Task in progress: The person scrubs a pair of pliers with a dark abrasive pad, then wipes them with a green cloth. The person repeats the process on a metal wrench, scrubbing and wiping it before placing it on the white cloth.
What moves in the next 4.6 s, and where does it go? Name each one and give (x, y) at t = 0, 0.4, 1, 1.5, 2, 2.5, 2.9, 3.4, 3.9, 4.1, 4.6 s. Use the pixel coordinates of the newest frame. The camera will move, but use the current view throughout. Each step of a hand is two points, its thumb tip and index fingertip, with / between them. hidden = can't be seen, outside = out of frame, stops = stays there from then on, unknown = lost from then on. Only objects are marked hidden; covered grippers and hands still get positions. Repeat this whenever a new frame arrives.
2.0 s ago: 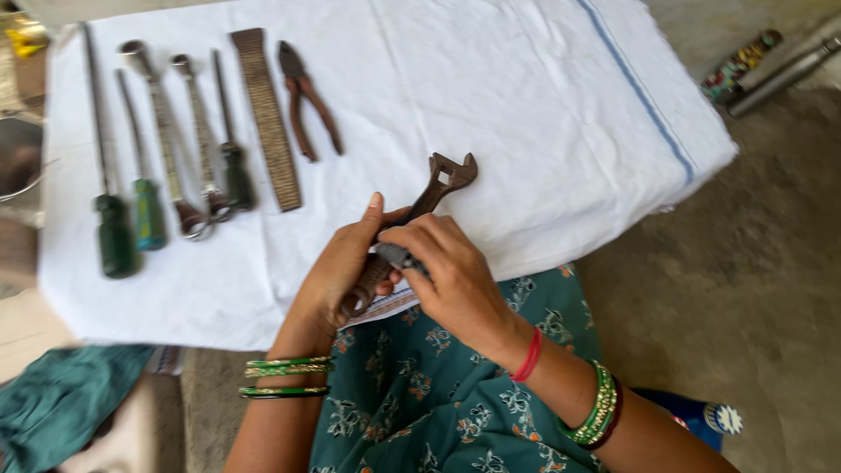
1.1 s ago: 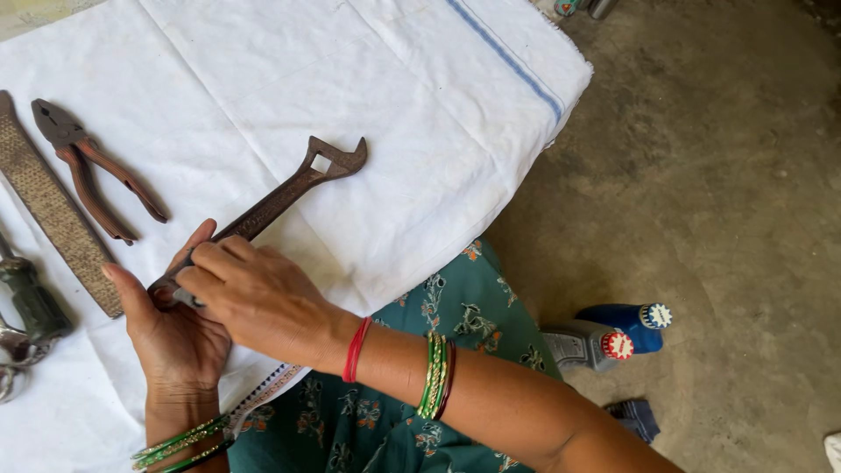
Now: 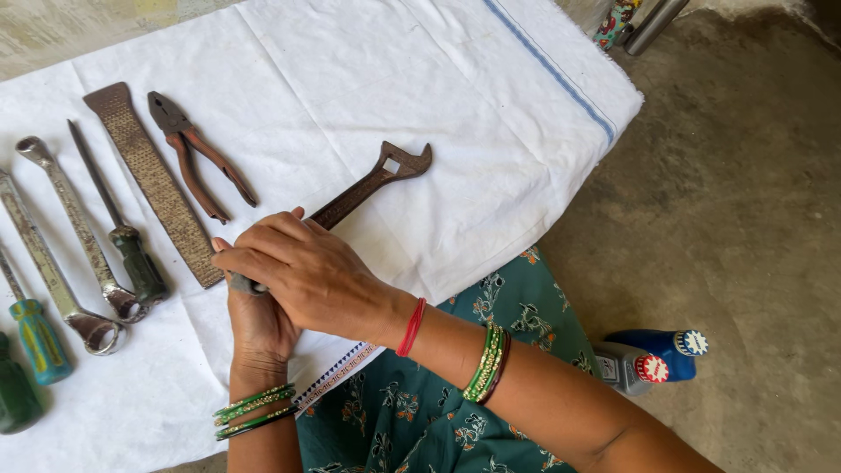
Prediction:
dark abrasive pad: (246, 281) (359, 195) (368, 184) (349, 202) (300, 239) (282, 256) (256, 280) (287, 250) (284, 246) (243, 289) (242, 286)
left hand: (210, 243)/(290, 217) (210, 243)/(297, 218) (214, 244)/(305, 223) (199, 247)/(302, 221) (210, 255)/(300, 233) (201, 246)/(276, 264) (209, 256)/(290, 231) (205, 254)/(288, 225) (197, 255)/(284, 223) (202, 264)/(279, 236) (206, 254)/(280, 228)
right hand: (266, 278)/(241, 264) (361, 205)/(334, 197) (378, 191)/(353, 183) (368, 204)/(346, 204) (323, 229)/(300, 225) (305, 259)/(278, 245) (282, 273)/(263, 266) (312, 246)/(285, 241) (304, 243)/(280, 243) (260, 285)/(239, 283) (262, 275)/(246, 270)

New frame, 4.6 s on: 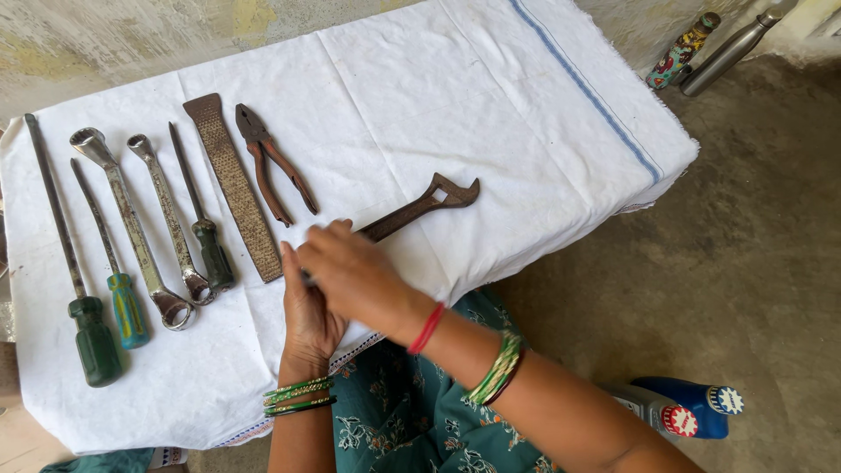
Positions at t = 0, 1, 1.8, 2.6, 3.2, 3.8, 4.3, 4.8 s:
rusty adjustable wrench: (390, 223) (385, 225) (390, 226) (370, 233) (365, 245) (325, 250) (324, 255) (315, 251)
dark abrasive pad: (307, 276) (385, 219) (307, 270) (404, 191) (395, 214) (392, 200) (384, 174) (364, 220)
left hand: (280, 243)/(344, 228) (279, 243)/(354, 226) (264, 251)/(336, 217) (312, 233)/(323, 197) (378, 217)/(374, 188) (319, 219)/(339, 188) (315, 226)/(335, 188) (295, 225)/(321, 188)
right hand: (325, 268)/(313, 262) (395, 219)/(382, 210) (330, 267)/(318, 258) (409, 210)/(401, 192) (413, 217)/(397, 203) (406, 219)/(389, 190) (391, 203)/(382, 163) (383, 225)/(353, 199)

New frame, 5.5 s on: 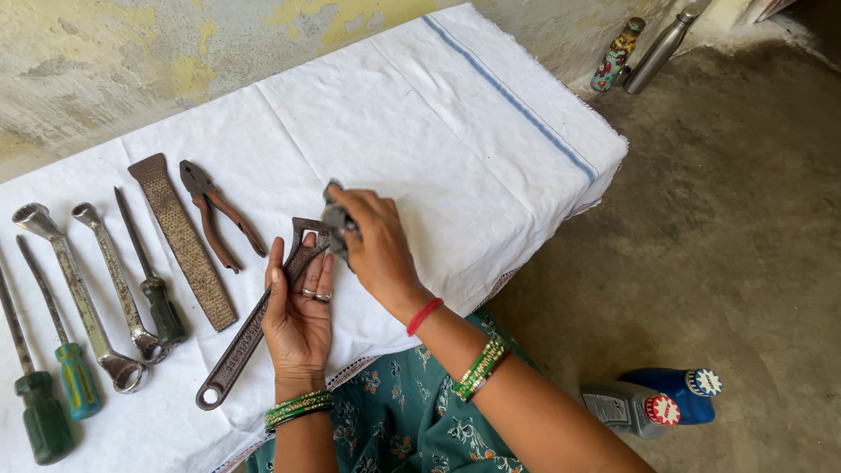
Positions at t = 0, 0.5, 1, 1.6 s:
dark abrasive pad: (336, 221) (323, 246) (306, 283) (309, 283)
right hand: (351, 235)/(329, 195) (341, 261)/(318, 229) (325, 285)/(294, 261) (321, 283)/(295, 261)

